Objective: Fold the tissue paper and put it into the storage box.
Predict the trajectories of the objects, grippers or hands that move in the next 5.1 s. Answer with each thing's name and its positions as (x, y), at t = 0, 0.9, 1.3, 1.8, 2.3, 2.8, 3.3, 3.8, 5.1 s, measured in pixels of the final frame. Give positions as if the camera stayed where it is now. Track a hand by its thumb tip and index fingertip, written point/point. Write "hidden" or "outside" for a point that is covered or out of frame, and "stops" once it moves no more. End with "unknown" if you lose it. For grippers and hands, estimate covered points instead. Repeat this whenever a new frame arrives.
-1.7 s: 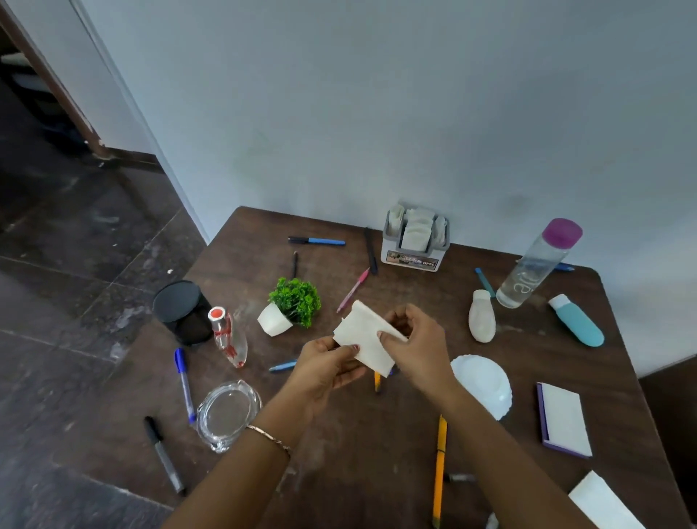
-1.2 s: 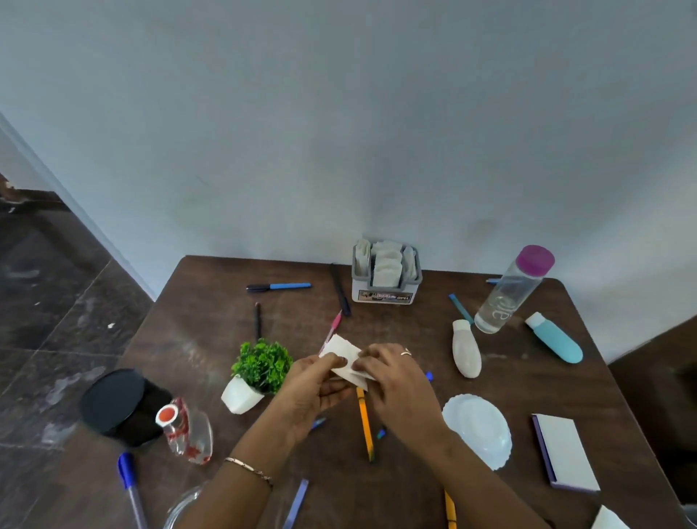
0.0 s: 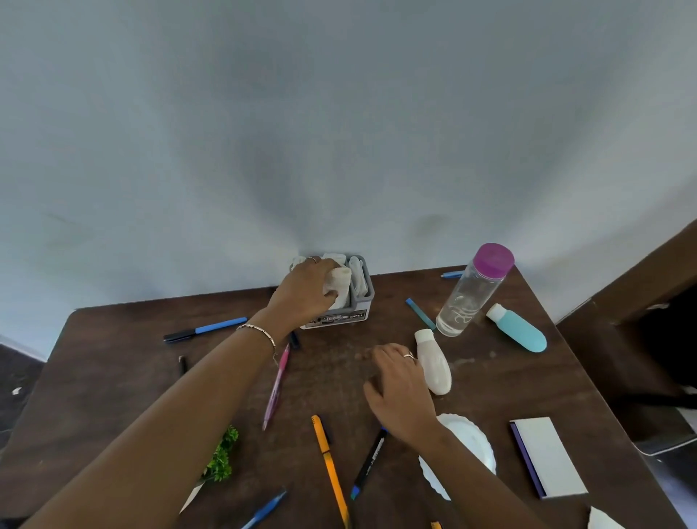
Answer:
white tissue paper: (602, 520) (602, 520) (602, 520) (602, 520) outside outside (584, 516) (470, 490) (331, 360)
left hand: (334, 292)/(336, 271) (331, 296)/(332, 273) (429, 393)/(433, 375) outside/(577, 498) outside/(593, 528) outside outside/(568, 501) outside/(477, 494) (310, 348)/(305, 337)
right hand: (365, 375)/(363, 353) (376, 392)/(373, 371) (456, 441)/(450, 420) outside outside outside outside (509, 503)/(503, 465) (348, 368)/(341, 356)

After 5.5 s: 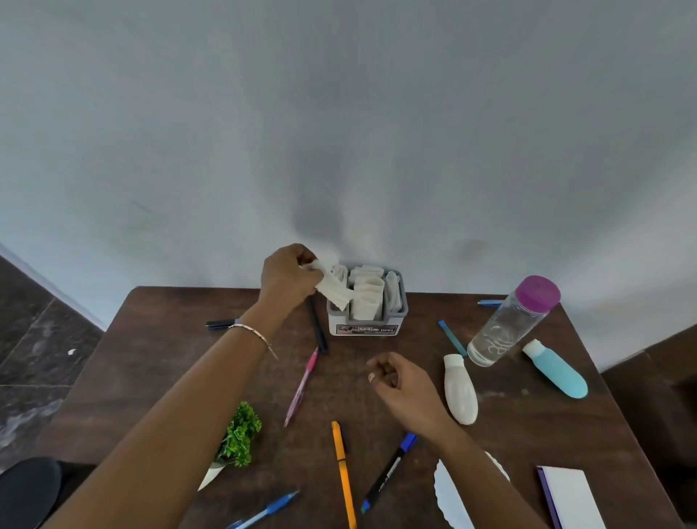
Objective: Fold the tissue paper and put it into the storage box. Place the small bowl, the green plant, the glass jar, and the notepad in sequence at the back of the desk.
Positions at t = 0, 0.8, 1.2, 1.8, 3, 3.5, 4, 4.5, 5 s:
white tissue paper: (332, 287) (339, 290) (343, 294) stops
left hand: (314, 272)/(316, 264) (324, 265)/(329, 260) (329, 270)/(334, 268) (337, 272)/(335, 270) (337, 288)/(334, 293) (333, 280)/(318, 282) (338, 441)/(337, 441) outside/(413, 505) outside/(451, 497)
right hand: (372, 375)/(367, 367) (377, 393)/(373, 385) (375, 397)/(371, 389) (373, 400)/(370, 394) (389, 332)/(403, 295) (386, 336)/(406, 298) (427, 438)/(420, 411) outside/(496, 464) outside/(494, 466)

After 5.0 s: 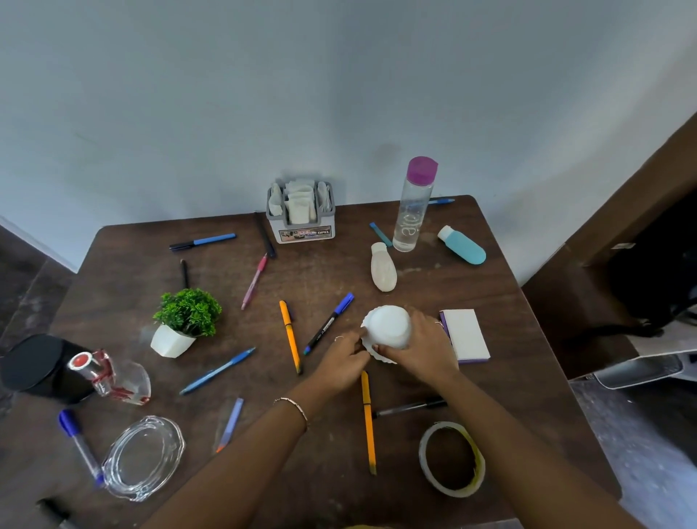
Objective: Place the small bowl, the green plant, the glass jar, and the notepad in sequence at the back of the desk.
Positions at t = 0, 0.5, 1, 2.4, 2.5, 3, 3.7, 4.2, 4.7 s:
small white scalloped bowl: (387, 332) (386, 331) (397, 325) (358, 211) (356, 196) (365, 204) (364, 202) (365, 204) (367, 209)
clear water bottle with purple cap: (414, 205) (414, 205) (414, 205) (414, 205) (414, 205) (417, 210) (419, 213) (433, 223) (433, 223)
left hand: (364, 352)/(369, 332) (361, 342)/(372, 318) (376, 323)/(380, 320) (368, 234)/(342, 181) (368, 218)/(342, 168) (373, 221)/(354, 183) (374, 217)/(352, 187) (374, 220)/(353, 189) (378, 225)/(353, 195)
right hand: (374, 347)/(402, 309) (374, 340)/(404, 309) (390, 334)/(416, 306) (404, 219)/(404, 222) (408, 223)/(421, 223) (391, 237)/(424, 220) (386, 237)/(423, 225) (396, 247)/(427, 238) (396, 248)/(429, 239)

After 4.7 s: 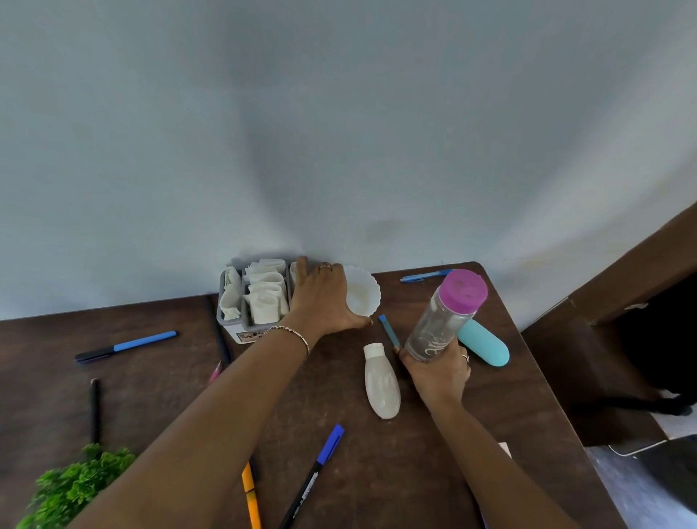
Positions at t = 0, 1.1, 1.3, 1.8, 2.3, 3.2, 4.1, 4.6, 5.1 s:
small green plant in white pot: (72, 488) (72, 488) (72, 488) (72, 488) (110, 498) (330, 326) (349, 278) stops
left hand: (373, 320)/(338, 275) outside outside outside/(19, 505) (49, 513)/(72, 487) (286, 312)/(295, 316) (338, 279)/(333, 262) (346, 291)/(340, 265) (448, 340)/(418, 291)
right hand: (397, 347)/(436, 330) (316, 510)/(347, 461) outside/(266, 497) outside/(122, 472) outside/(137, 468) (307, 359)/(326, 321) (350, 292)/(361, 277) (355, 344)/(371, 294) (415, 403)/(430, 382)

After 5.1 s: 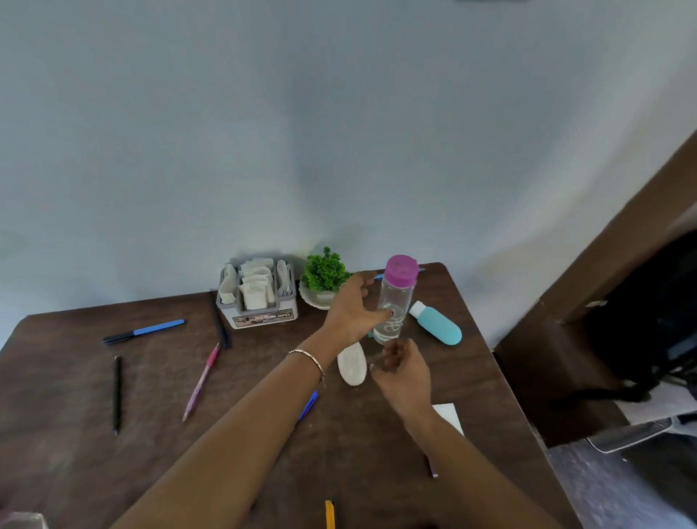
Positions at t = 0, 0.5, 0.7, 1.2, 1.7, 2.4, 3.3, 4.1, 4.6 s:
clear water bottle with purple cap: (395, 299) (379, 298) (326, 294) (38, 302) outside outside (19, 303) stops
round clear glass dish: outside outside outside outside outside outside outside outside (162, 520)
left hand: (394, 313)/(373, 277) (398, 305)/(375, 274) (344, 294)/(319, 268) (41, 290)/(7, 279) outside outside outside outside (105, 508)/(180, 488)
right hand: (371, 368)/(384, 351) (372, 355)/(387, 339) (328, 349)/(346, 337) (174, 380)/(175, 364) (135, 384)/(136, 372) (134, 385)/(134, 374) outside/(108, 521) outside (203, 459)/(189, 473)

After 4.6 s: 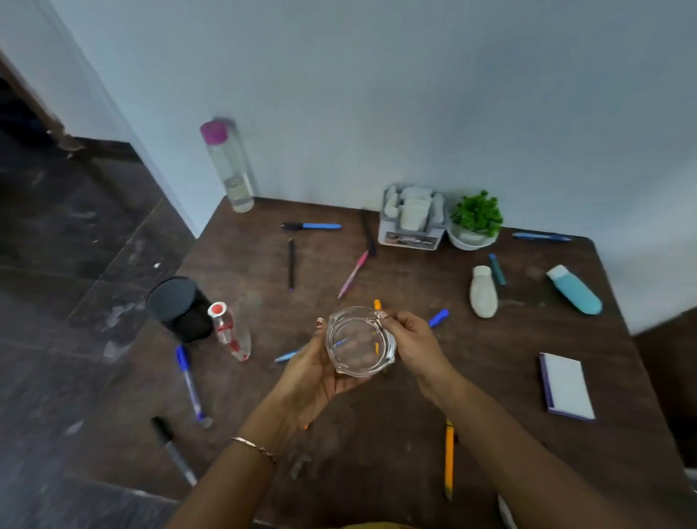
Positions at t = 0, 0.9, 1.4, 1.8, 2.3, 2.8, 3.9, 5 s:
round clear glass dish: (359, 341) (469, 270) (475, 258) (505, 254) (526, 255) (515, 240) (506, 234) (506, 234)
small teal pencil-lead case: (497, 268) (500, 262) (483, 274) (489, 279) stops
light blue ballpoint pen: (541, 236) (541, 236) (541, 236) (541, 236) (531, 240) (556, 245) (530, 228) (513, 221)
left hand: (323, 320)/(364, 329) (451, 274)/(455, 275) (459, 262)/(459, 261) (489, 255)/(486, 258) (512, 258)/(507, 258) (506, 243)/(498, 242) (465, 258)/(462, 248) (386, 229)/(361, 219)
right hand: (380, 317)/(372, 322) (496, 263)/(498, 269) (485, 278)/(478, 278) (536, 238)/(531, 233) (550, 235)/(546, 229) (576, 246)/(572, 241) (546, 234)/(541, 231) (483, 240)/(494, 233)

